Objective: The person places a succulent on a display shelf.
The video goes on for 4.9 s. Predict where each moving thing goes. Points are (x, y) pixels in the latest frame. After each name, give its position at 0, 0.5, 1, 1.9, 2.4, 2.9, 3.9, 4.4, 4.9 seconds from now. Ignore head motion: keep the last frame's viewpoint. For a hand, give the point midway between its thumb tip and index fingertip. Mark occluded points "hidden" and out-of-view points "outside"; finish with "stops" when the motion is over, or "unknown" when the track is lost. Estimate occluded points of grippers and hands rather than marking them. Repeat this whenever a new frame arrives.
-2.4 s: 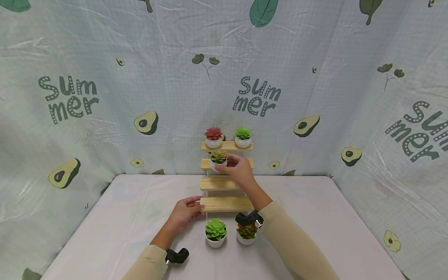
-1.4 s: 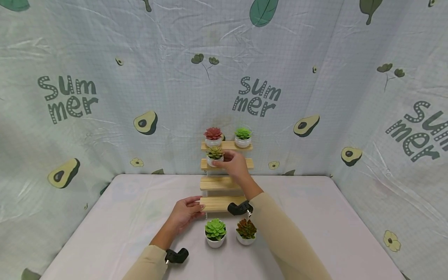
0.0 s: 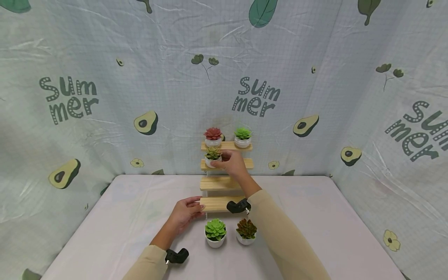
right hand: (211, 158) (214, 158) (224, 163) (236, 182) (240, 195) (242, 210) (240, 226) stops

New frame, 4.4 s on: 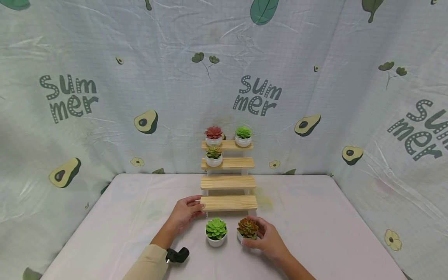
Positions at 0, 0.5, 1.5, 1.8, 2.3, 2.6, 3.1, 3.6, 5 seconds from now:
orange-brown succulent in white pot: (248, 230) (247, 231) (247, 231) (247, 228) (247, 224) (246, 221) (249, 209) (248, 200) (249, 178)
right hand: (241, 227) (241, 229) (241, 230) (241, 228) (241, 223) (240, 220) (245, 208) (244, 201) (245, 180)

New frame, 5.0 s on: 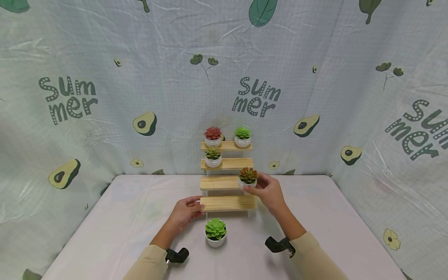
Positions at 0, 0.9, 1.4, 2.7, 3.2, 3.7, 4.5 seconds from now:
orange-brown succulent in white pot: (248, 179) (244, 168) (243, 163) (243, 157) stops
right hand: (244, 180) (241, 169) (240, 163) (240, 157) stops

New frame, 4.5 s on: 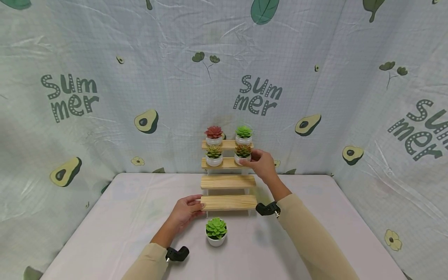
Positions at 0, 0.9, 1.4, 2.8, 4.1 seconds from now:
right hand: (239, 156) (245, 164) (245, 176) (225, 227) (212, 229)

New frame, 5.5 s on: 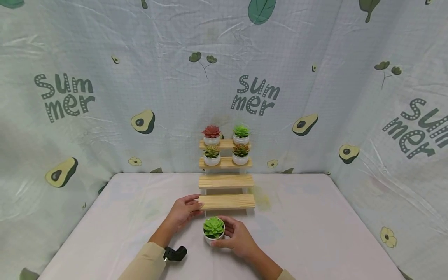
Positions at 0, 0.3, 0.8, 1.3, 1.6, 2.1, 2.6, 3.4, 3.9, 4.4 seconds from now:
bright green succulent in white pot: (214, 230) (214, 230) (215, 229) (217, 224) (217, 219) (217, 211) (216, 203) (215, 189) (214, 182) (213, 179)
right hand: (210, 229) (209, 230) (210, 227) (212, 223) (214, 218) (213, 210) (213, 202) (213, 188) (212, 180) (211, 177)

